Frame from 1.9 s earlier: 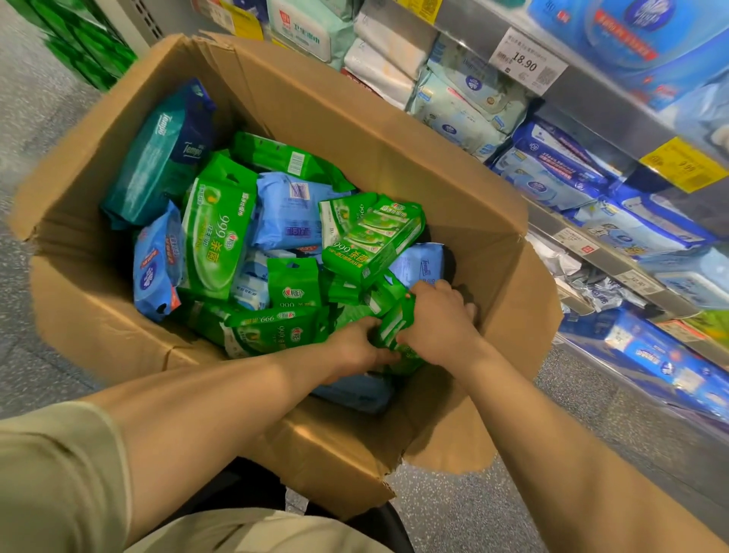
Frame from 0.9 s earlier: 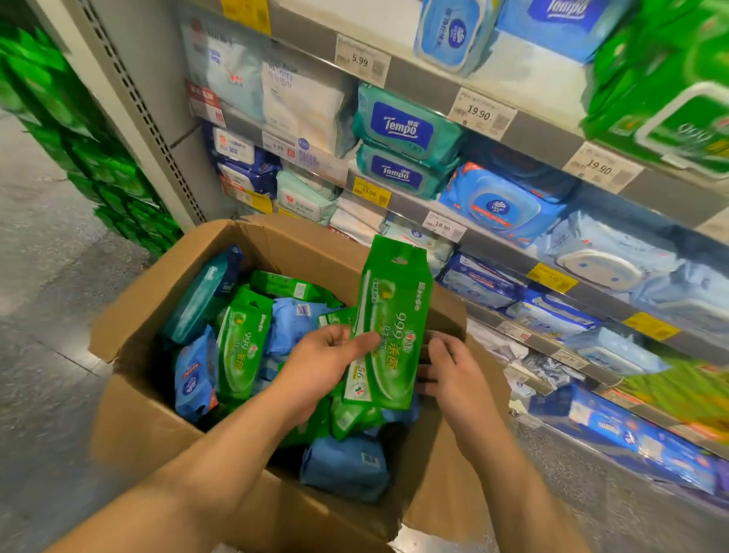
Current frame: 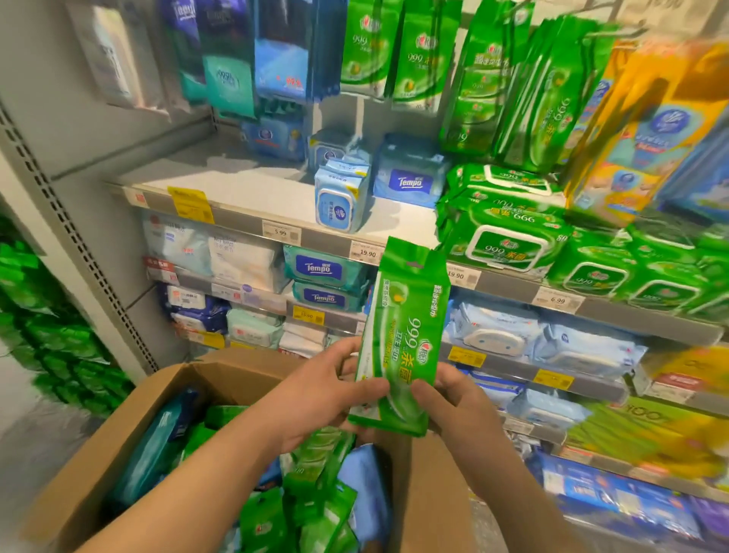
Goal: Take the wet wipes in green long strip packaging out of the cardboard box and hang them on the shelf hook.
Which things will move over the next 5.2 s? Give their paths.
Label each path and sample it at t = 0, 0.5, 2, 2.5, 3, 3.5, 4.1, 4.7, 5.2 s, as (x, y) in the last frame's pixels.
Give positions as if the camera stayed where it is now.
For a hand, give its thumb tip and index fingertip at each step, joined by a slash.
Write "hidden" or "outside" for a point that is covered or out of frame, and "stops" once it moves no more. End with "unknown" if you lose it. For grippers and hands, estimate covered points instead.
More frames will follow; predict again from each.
long green 999 wet wipes pack: (402, 336) (487, 279) (601, 125) (601, 129) (621, 112) (607, 128) (597, 117) (575, 112) (565, 115)
left hand: (384, 388)/(387, 355) (461, 330)/(448, 252) (581, 165)/(575, 107) (585, 164)/(581, 118) (589, 177)/(583, 96) (583, 179)/(576, 108) (595, 132)/(587, 117) (566, 132)/(552, 146) (545, 156)/(529, 170)
right hand: (413, 385)/(408, 368) (485, 328)/(477, 309) (615, 159)/(604, 143) (617, 163)/(599, 150) (620, 172)/(616, 143) (616, 172)/(607, 149) (625, 127)/(602, 131) (605, 115)/(559, 151) (572, 160)/(560, 176)

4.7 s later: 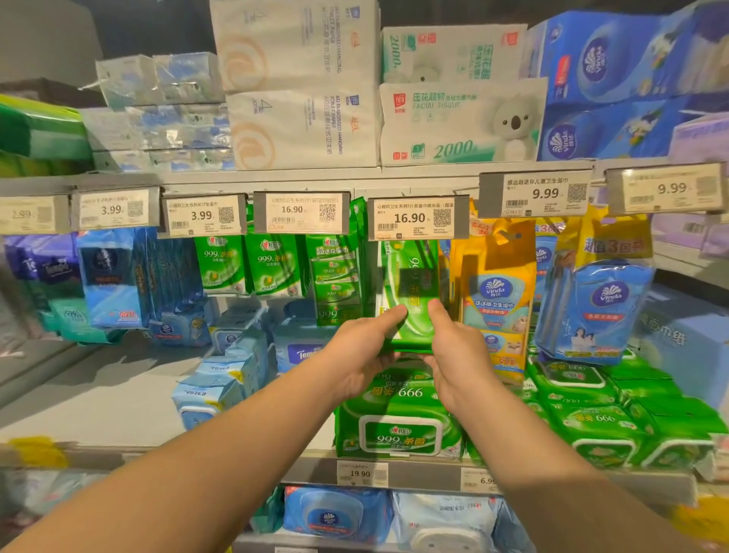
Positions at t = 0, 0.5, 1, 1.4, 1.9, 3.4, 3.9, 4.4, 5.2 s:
left hand: (407, 308)/(406, 318) (398, 332)/(395, 342) (354, 371)/(358, 383) (292, 419)/(295, 432) outside/(182, 523) outside outside outside outside
right hand: (430, 293)/(414, 321) (431, 326)/(436, 335) (410, 362)/(409, 363) (373, 395)/(364, 382) (255, 503)/(259, 460) outside outside outside outside

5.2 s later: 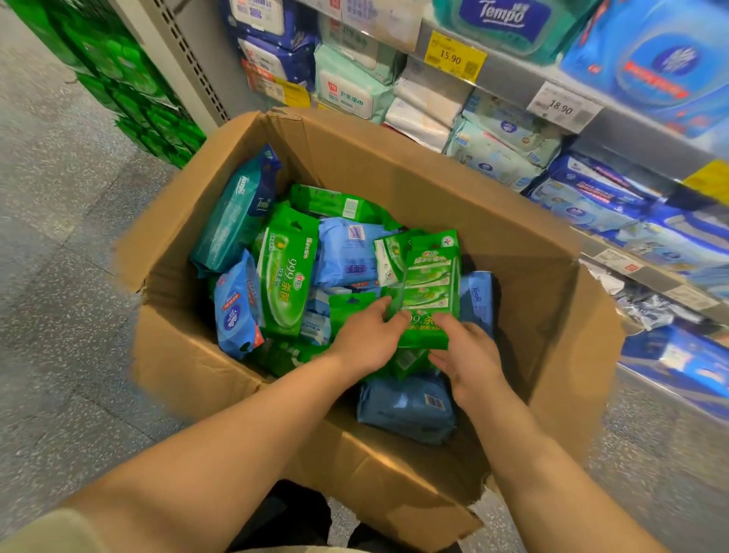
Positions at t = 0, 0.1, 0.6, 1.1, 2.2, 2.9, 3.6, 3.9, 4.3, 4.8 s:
green mini wipes multipack strip: (428, 290) (431, 294) (477, 288) (555, 248) outside hidden hidden hidden hidden hidden
left hand: (409, 309)/(389, 293) (420, 308)/(391, 296) (459, 311)/(451, 315) (536, 296)/(518, 288) outside unknown
right hand: (432, 315)/(435, 323) (440, 323)/(440, 328) (494, 330)/(482, 333) (597, 326)/(552, 304) outside unknown

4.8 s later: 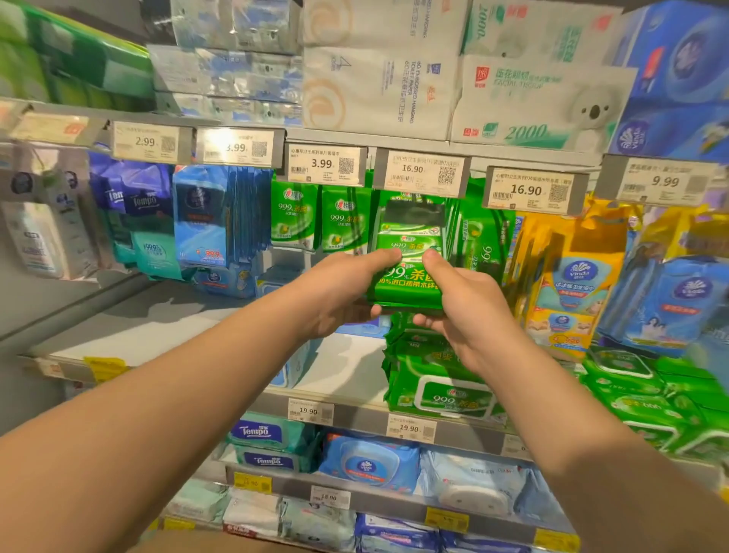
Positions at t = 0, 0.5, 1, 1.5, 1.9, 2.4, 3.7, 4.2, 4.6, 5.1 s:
left hand: (402, 255)/(401, 273) (396, 262)/(398, 277) (391, 273)/(392, 284) (384, 285)/(378, 291) (367, 308)/(359, 308) (317, 395)/(304, 352) outside outside outside outside
right hand: (424, 250)/(413, 274) (409, 248)/(422, 270) (411, 277)/(417, 289) (418, 309)/(412, 310) (415, 314)/(403, 306) (358, 368)/(356, 336) outside outside outside outside

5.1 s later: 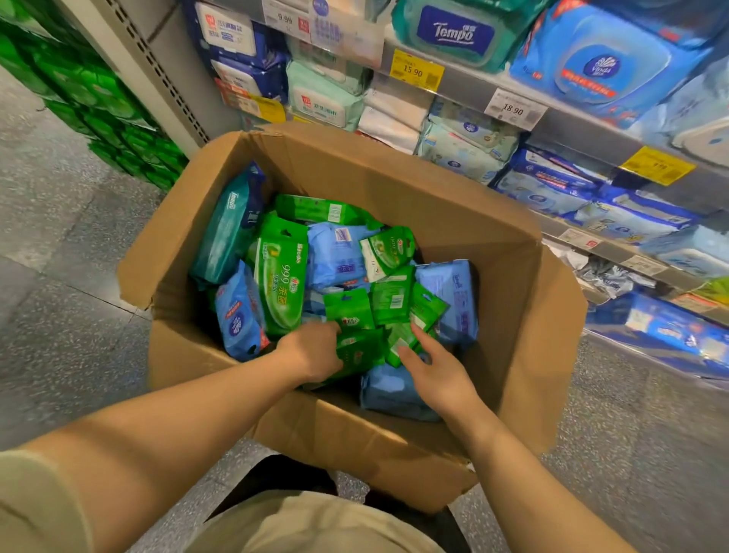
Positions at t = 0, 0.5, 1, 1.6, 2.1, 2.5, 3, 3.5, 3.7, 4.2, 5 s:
small green 999 wipes pouch: (355, 351) (366, 333) (388, 292) (484, 240) hidden hidden hidden hidden hidden hidden hidden
left hand: (340, 360)/(334, 334) (357, 343)/(348, 316) (379, 312)/(371, 292) (435, 312)/(433, 245) outside unknown
right hand: (401, 343)/(412, 319) (411, 348)/(425, 335) (408, 328)/(403, 335) (485, 305)/(471, 302) outside unknown

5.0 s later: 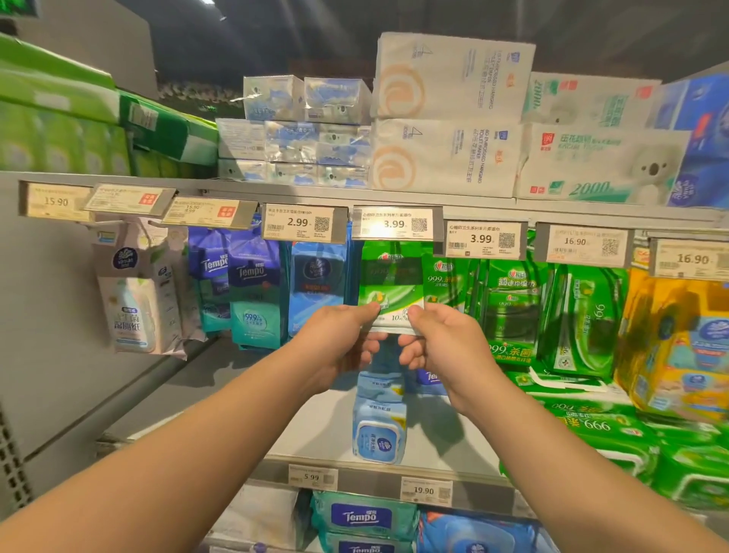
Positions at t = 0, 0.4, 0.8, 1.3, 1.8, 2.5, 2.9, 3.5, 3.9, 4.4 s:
left hand: (379, 308)/(380, 321) (379, 307)/(389, 322) (386, 347)/(385, 364) (358, 410)/(351, 425) outside outside outside outside outside outside
right hand: (409, 307)/(408, 303) (409, 302)/(405, 311) (413, 351)/(413, 360) (405, 418)/(401, 427) outside outside outside outside outside outside

